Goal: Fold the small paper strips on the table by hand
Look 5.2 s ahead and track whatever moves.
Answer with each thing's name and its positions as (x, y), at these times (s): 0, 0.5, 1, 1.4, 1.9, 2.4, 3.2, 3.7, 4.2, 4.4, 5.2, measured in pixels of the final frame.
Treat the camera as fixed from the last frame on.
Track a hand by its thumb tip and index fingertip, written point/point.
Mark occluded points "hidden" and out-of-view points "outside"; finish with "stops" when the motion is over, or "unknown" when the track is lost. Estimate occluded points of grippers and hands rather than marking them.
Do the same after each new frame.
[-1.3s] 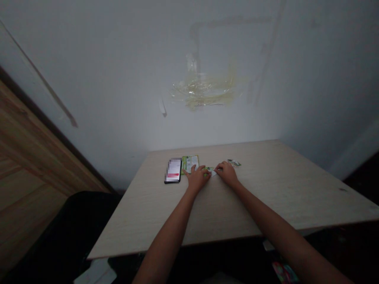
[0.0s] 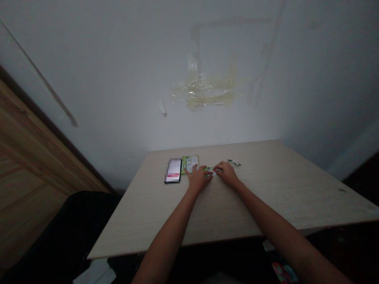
left hand: (213, 176)/(213, 173) (211, 175)/(212, 174) (211, 176)/(212, 174) (208, 175)/(210, 172) (209, 177)/(210, 175) (209, 179)/(210, 177) (213, 183)/(213, 179) (214, 186)/(216, 180) (211, 181)/(211, 176) stops

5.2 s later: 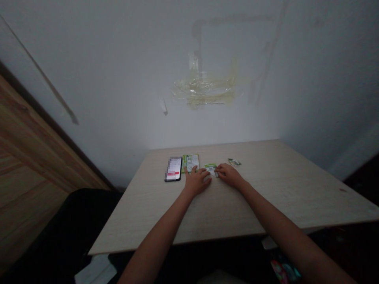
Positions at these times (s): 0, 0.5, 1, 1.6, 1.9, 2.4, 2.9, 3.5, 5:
left hand: (211, 179)/(210, 174) (213, 183)/(213, 177) (214, 183)/(215, 178) (209, 177)/(207, 172) (208, 178)/(208, 172) (210, 180)/(212, 176) (211, 183)/(217, 178) (208, 178)/(208, 173) (209, 180)/(211, 175)

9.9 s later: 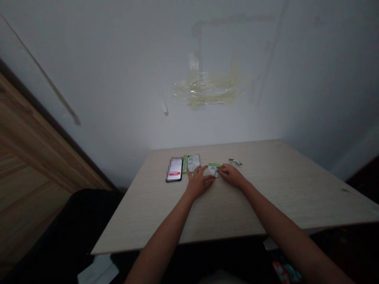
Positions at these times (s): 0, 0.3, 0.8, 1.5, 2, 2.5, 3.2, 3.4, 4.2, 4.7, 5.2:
green and white printed paper strip: (213, 170) (213, 170) (214, 173) (216, 175) (216, 175) (213, 176) (212, 176) (211, 177) (214, 175) (214, 178) (213, 179)
left hand: (213, 181)/(215, 178) (209, 177)/(209, 175) (209, 179)/(209, 174) (209, 180)/(211, 175) (211, 180)/(211, 175) (209, 179)/(209, 174) (208, 178)/(208, 174) (207, 177)/(207, 175) (211, 177)/(209, 174) stops

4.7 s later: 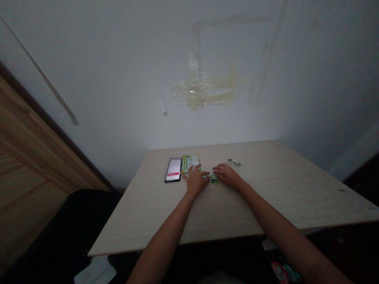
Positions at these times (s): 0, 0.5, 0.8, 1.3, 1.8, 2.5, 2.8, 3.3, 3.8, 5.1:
green and white printed paper strip: (213, 178) (212, 179) (211, 179) (209, 178) (212, 171) stops

